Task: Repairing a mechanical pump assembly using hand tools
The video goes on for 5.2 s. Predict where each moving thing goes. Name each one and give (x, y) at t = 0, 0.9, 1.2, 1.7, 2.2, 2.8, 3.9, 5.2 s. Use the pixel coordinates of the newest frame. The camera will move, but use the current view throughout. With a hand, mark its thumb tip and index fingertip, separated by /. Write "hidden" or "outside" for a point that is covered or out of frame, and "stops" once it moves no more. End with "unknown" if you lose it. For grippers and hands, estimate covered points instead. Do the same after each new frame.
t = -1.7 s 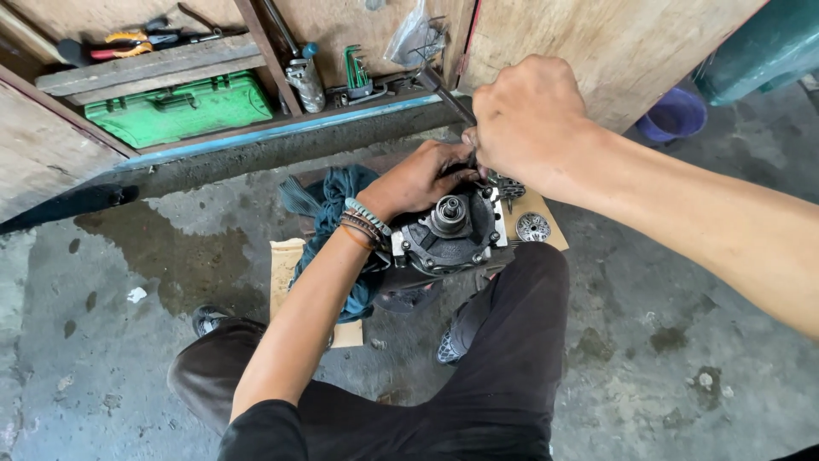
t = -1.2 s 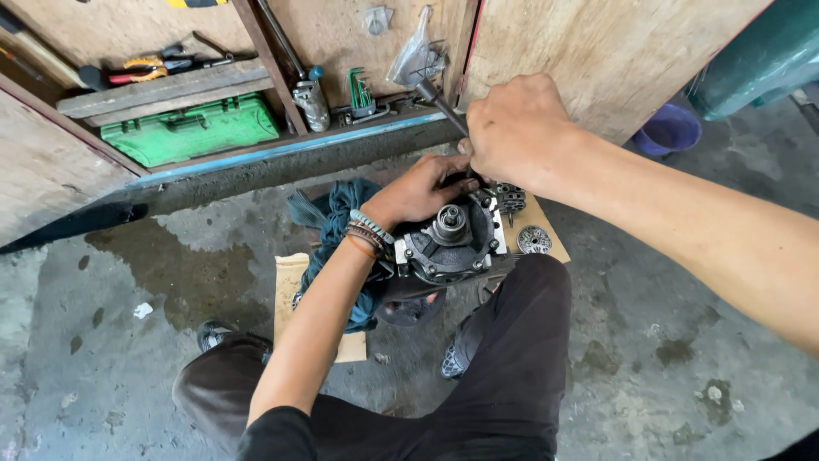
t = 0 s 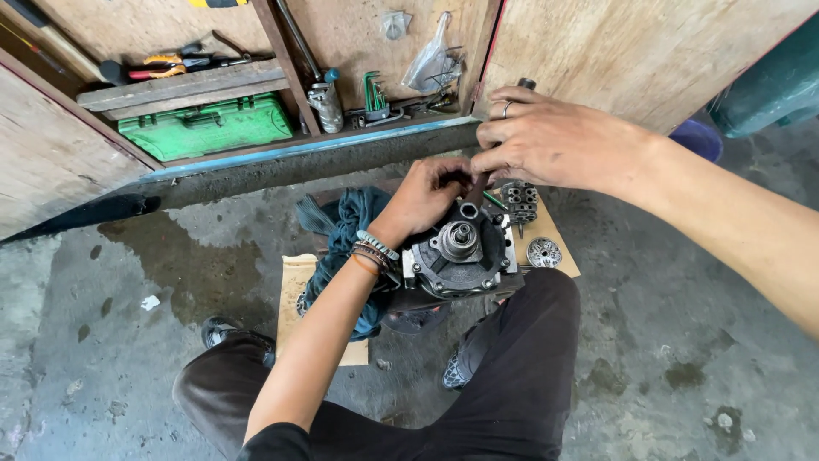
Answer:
T-handle socket wrench: (494, 151) (501, 164) (505, 161) (506, 157) (503, 152) (494, 152) (519, 270) (484, 256)
left hand: (454, 188)/(473, 183) (480, 199)/(479, 199) (475, 201)/(480, 199) (469, 206)/(481, 193) (476, 200)/(487, 193) (476, 201)/(486, 187) (463, 294)/(456, 269) (478, 284)/(474, 277)
right hand: (499, 178)/(484, 169) (489, 173)/(492, 154) (478, 203)/(490, 160) (461, 152)/(520, 169) (483, 155)/(503, 159) (465, 155)/(512, 153) (500, 271)/(506, 257) (474, 273)/(514, 267)

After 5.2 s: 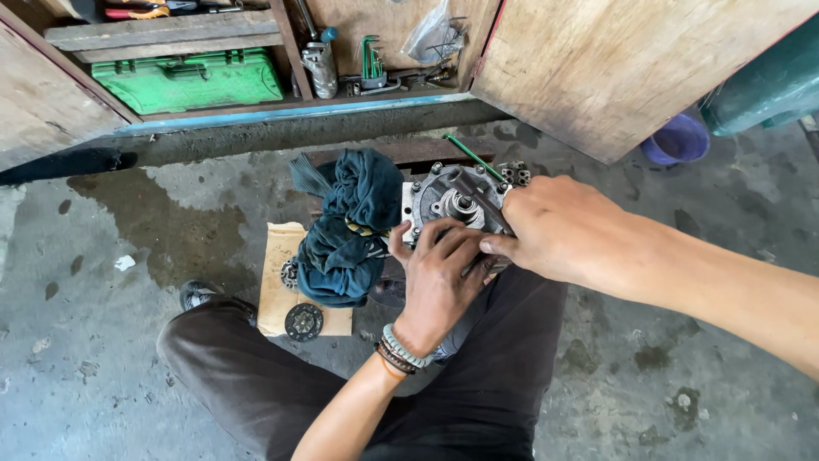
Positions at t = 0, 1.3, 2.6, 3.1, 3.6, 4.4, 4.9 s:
T-handle socket wrench: (503, 227) (517, 232) (492, 223) (519, 225) (519, 222) (507, 230) (514, 208)
left hand: (495, 255)/(492, 247) (490, 248)/(496, 236) (472, 257)/(489, 240) (496, 249)/(506, 231) (494, 251)/(507, 230) (538, 288)/(515, 204) (486, 181)/(461, 146)
right hand: (492, 243)/(533, 239) (553, 211)/(492, 190) (519, 225)/(509, 214) (565, 201)/(483, 162) (519, 218)/(565, 219) (499, 264)/(499, 241) (493, 250)/(500, 232)

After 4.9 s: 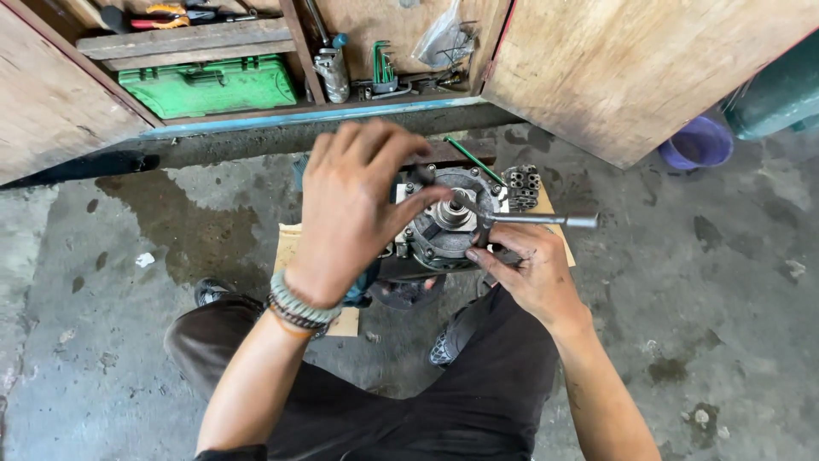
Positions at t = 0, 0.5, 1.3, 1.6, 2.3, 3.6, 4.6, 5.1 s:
T-handle socket wrench: (488, 218) (497, 234) (498, 241) (489, 239) (478, 229) (497, 224) (502, 236) (486, 237)
left hand: (453, 191)/(426, 156) (483, 214)/(452, 195) (479, 250)/(494, 234) (486, 248)/(480, 236) (514, 265)/(458, 218) (526, 282)/(494, 271) (438, 222)/(444, 210) (452, 167)/(468, 161)
right hand: (472, 259)/(479, 241) (467, 263)/(482, 247) (471, 258)/(483, 260) (475, 252)/(482, 257) (475, 260)/(478, 254) (470, 256)/(480, 249) (514, 274)/(515, 238) (462, 265)/(468, 250)

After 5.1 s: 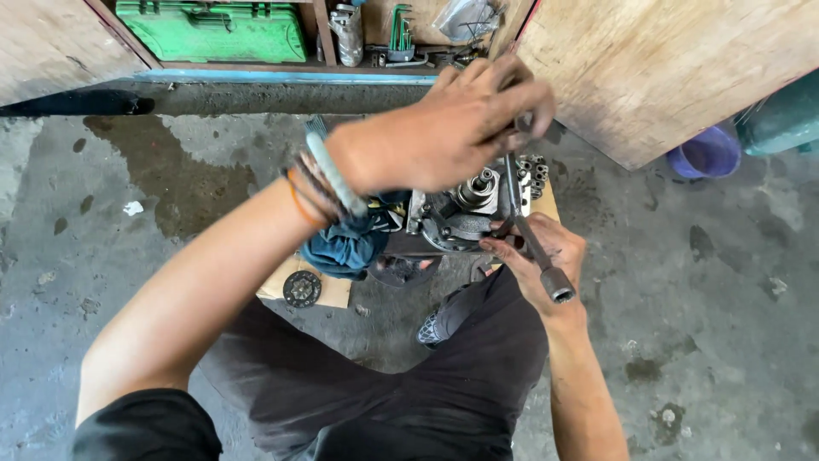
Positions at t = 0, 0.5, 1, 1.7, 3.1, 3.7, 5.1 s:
T-handle socket wrench: (518, 220) (538, 223) (547, 226) (542, 222) (511, 218) (549, 214) (535, 215)
left hand: (498, 141)/(517, 136) (580, 268)/(503, 248) (538, 219)/(521, 216) (547, 252)/(509, 226) (508, 232)/(478, 220) (548, 231)/(532, 240) (469, 219)/(502, 218)
right hand: (484, 247)/(492, 233) (493, 249)/(508, 242) (499, 245)/(511, 244) (504, 244)/(519, 253) (504, 247)/(512, 246) (521, 241)/(532, 250) (531, 221)/(557, 217)

